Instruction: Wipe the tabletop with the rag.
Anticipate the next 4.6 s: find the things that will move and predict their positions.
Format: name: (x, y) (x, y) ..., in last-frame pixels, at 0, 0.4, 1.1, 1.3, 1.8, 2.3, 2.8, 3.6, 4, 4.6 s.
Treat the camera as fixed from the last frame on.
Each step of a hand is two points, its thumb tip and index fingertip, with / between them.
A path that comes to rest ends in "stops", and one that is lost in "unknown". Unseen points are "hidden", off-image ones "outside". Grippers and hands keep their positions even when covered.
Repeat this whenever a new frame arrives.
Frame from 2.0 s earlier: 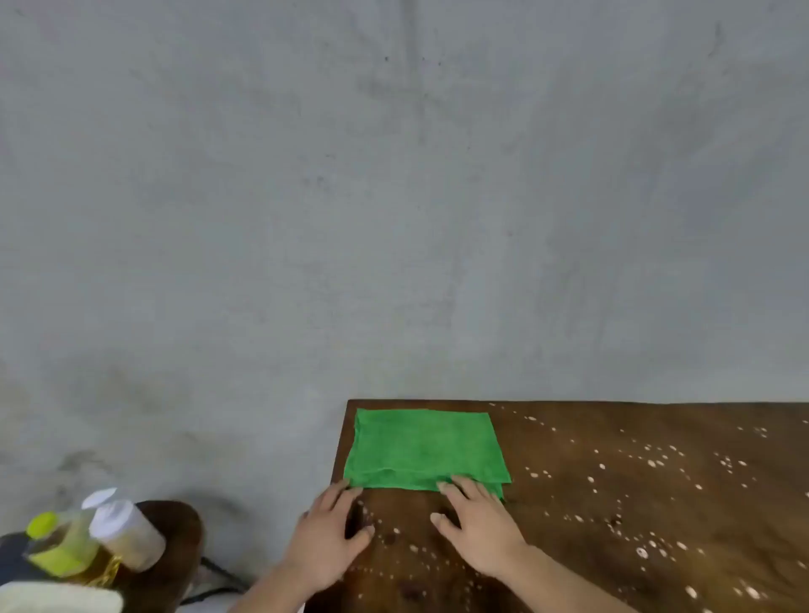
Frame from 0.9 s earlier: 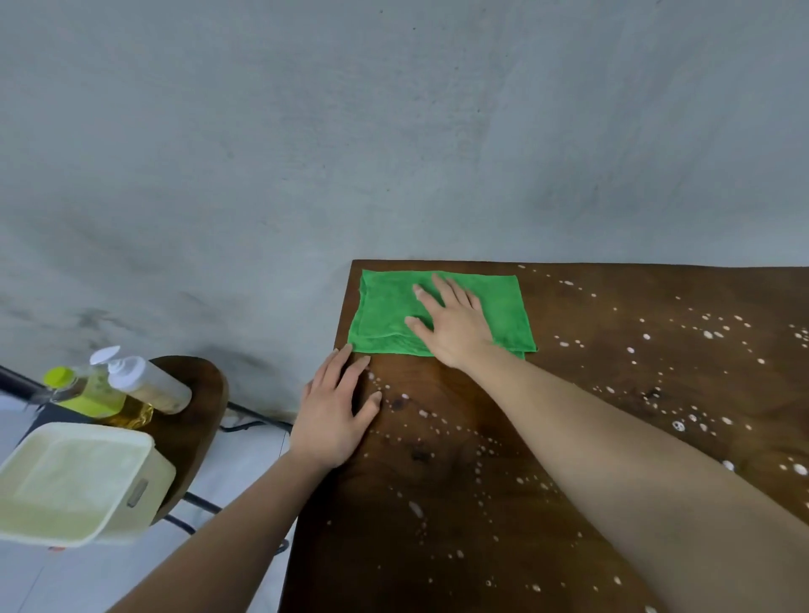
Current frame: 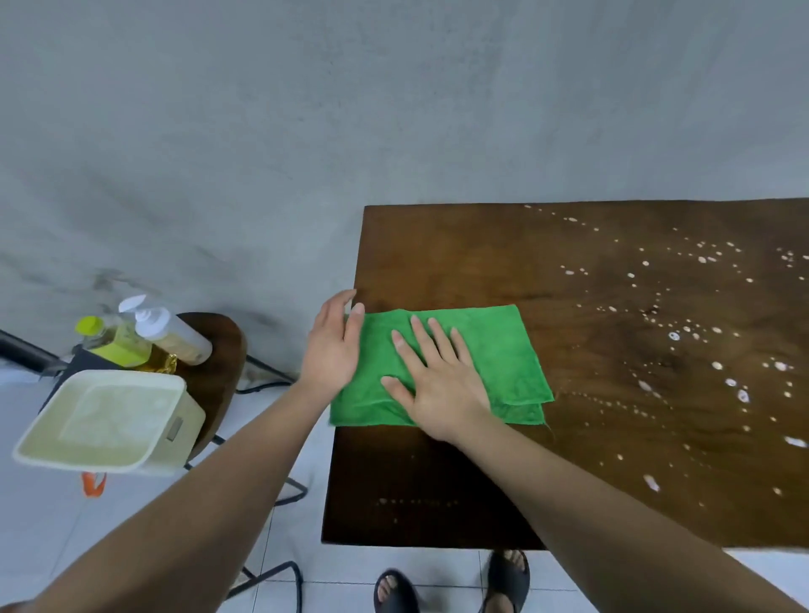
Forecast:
green rag: (437, 367) (416, 470) (646, 438) (586, 459) (538, 496) outside (808, 399) (794, 355) (782, 332) (728, 409)
left hand: (356, 306)/(353, 295) (350, 331)/(344, 316) (453, 348)/(441, 319) (460, 349)/(448, 324) (490, 357)/(467, 323) (571, 353)/(533, 317) (573, 352)/(535, 315) (568, 350)/(535, 315) (566, 348)/(534, 314) (560, 348)/(534, 314)
right hand: (387, 372)/(400, 328) (341, 497)/(346, 434) (593, 417)/(613, 376) (518, 433)/(548, 392) (487, 507)/(484, 443) (797, 442)/(803, 392) (742, 364)/(757, 335) (748, 348)/(735, 307) (721, 304)/(736, 280) (697, 415)/(675, 362)

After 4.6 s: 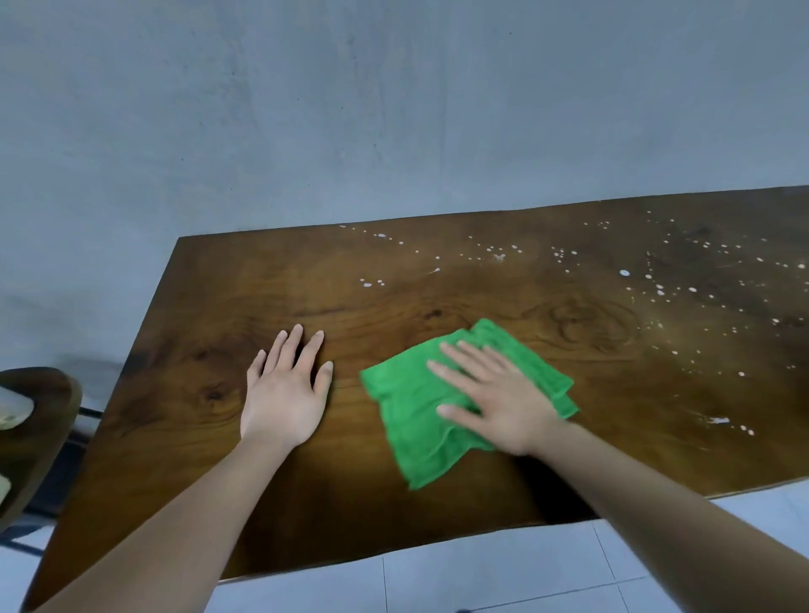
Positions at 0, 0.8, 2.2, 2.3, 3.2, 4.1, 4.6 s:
green rag: (461, 396) (415, 294) (361, 282) (406, 279) (464, 430) (627, 440) outside
left hand: (329, 357)/(317, 327) (333, 354)/(316, 327) (331, 355)/(318, 328) (333, 354)/(318, 326) (333, 358)/(317, 329) (527, 358)/(505, 331) (636, 344)/(592, 318)
right hand: (441, 406)/(431, 357) (370, 291)/(379, 263) (335, 291)/(331, 264) (381, 281)/(380, 255) (414, 443)/(417, 392) (611, 448)/(590, 395) outside/(794, 334)

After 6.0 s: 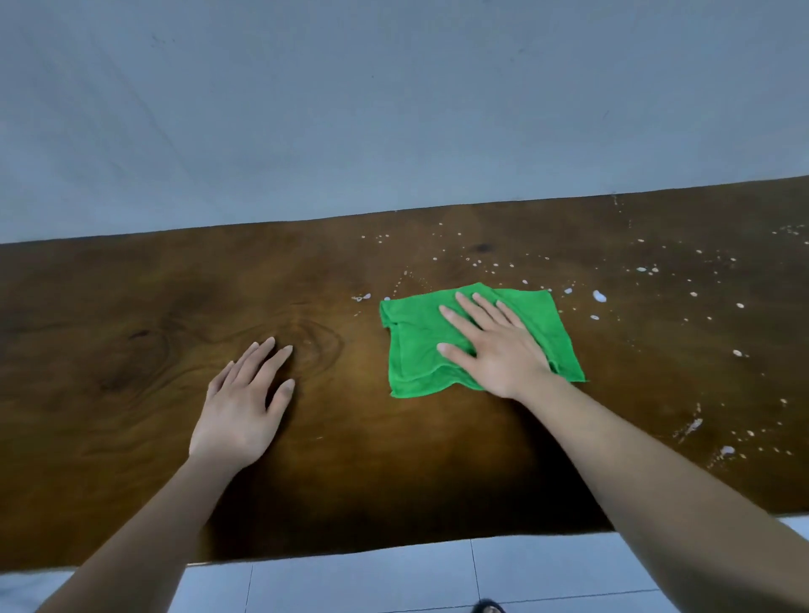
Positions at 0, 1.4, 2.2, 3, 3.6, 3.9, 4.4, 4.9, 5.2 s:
green rag: (478, 341) (486, 253) (354, 266) (475, 256) (455, 421) (457, 454) (609, 437) outside outside
left hand: (290, 374)/(282, 341) (290, 375)/(284, 343) (290, 374)/(284, 342) (292, 373)/(284, 341) (292, 376)/(281, 342) (316, 383)/(304, 349) (473, 381)/(438, 343) (585, 373)/(539, 335) (583, 373)/(542, 336)
right hand: (442, 340)/(445, 302) (452, 250)/(460, 228) (305, 266)/(323, 240) (436, 251)/(451, 231) (404, 427)/(415, 376) (409, 465)/(419, 407) (573, 442)/(565, 385) (807, 380)/(779, 333) outside

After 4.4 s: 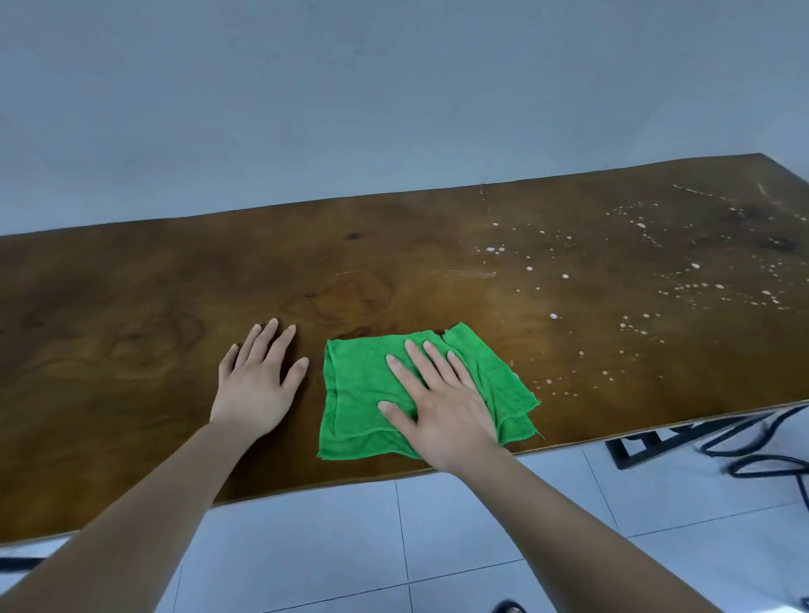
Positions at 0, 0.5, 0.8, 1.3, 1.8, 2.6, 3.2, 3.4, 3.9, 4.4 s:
green rag: (423, 393) (620, 333) (657, 310) (504, 395) (656, 313) (496, 291) (545, 242) (464, 261) (455, 226) (521, 213)
left hand: (303, 352)/(290, 323) (408, 339)/(383, 310) stops
right hand: (386, 399)/(394, 352) (592, 333)/(583, 297) (615, 290)/(632, 270) (469, 420)/(455, 372) (630, 304)/(628, 277) (474, 297)/(459, 268) (499, 226)/(518, 210) (417, 255)/(429, 231) (433, 229)/(427, 207) (481, 206)/(492, 189)

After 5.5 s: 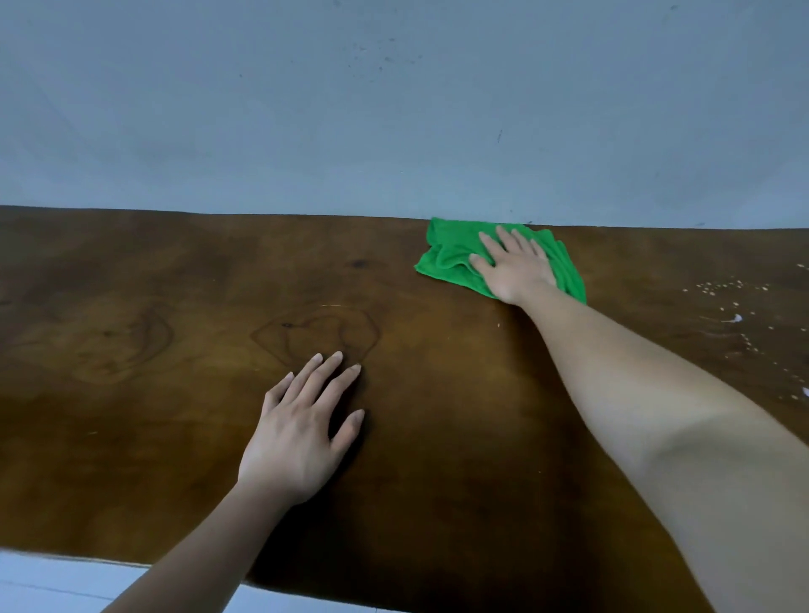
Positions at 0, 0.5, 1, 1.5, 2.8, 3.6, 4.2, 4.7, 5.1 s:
green rag: (502, 259) (497, 384) (457, 505) (663, 514) outside outside outside outside outside
left hand: (363, 405)/(355, 359) (358, 405)/(353, 359) (356, 411)/(352, 366) (493, 442)/(478, 387) (656, 433)/(608, 384) (728, 447)/(657, 391) (717, 445)/(661, 391) (729, 447)/(664, 395) (744, 447)/(666, 392)
right hand: (473, 253)/(486, 231) (444, 370)/(466, 332) (401, 509)/(414, 443) (624, 508)/(617, 439) outside outside outside (782, 476)/(732, 406) outside

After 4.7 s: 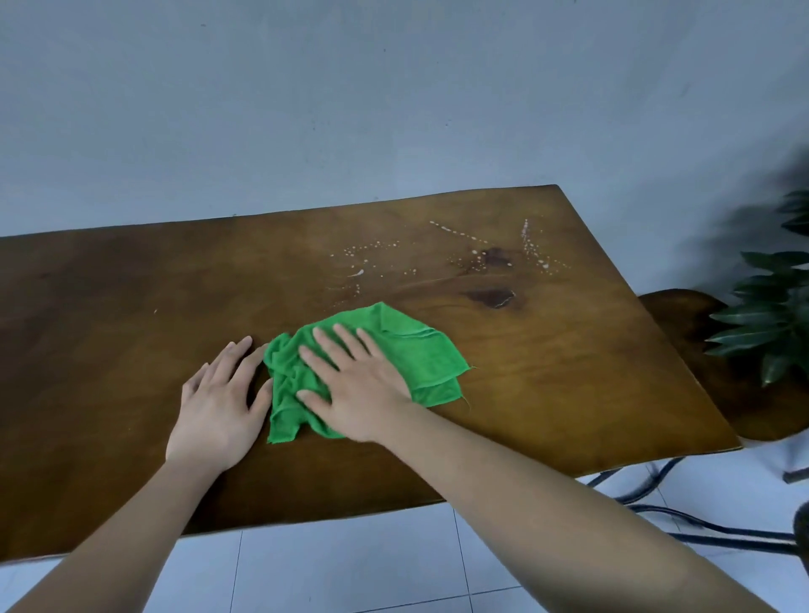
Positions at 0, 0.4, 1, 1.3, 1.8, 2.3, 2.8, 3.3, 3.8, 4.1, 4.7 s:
green rag: (362, 372) (429, 335) (572, 274) (500, 283) (314, 312) (452, 234) (510, 264) (275, 293) (381, 222) (482, 216) (463, 254)
right hand: (299, 388)/(306, 342) (401, 342)/(392, 304) (535, 256)/(556, 238) (439, 263)/(467, 242) (262, 329)/(262, 296) (420, 228)/(430, 209) (454, 254)/(472, 232) (235, 302)/(225, 282) (356, 217)/(360, 201) (458, 210)/(467, 194) (408, 248)/(419, 226)

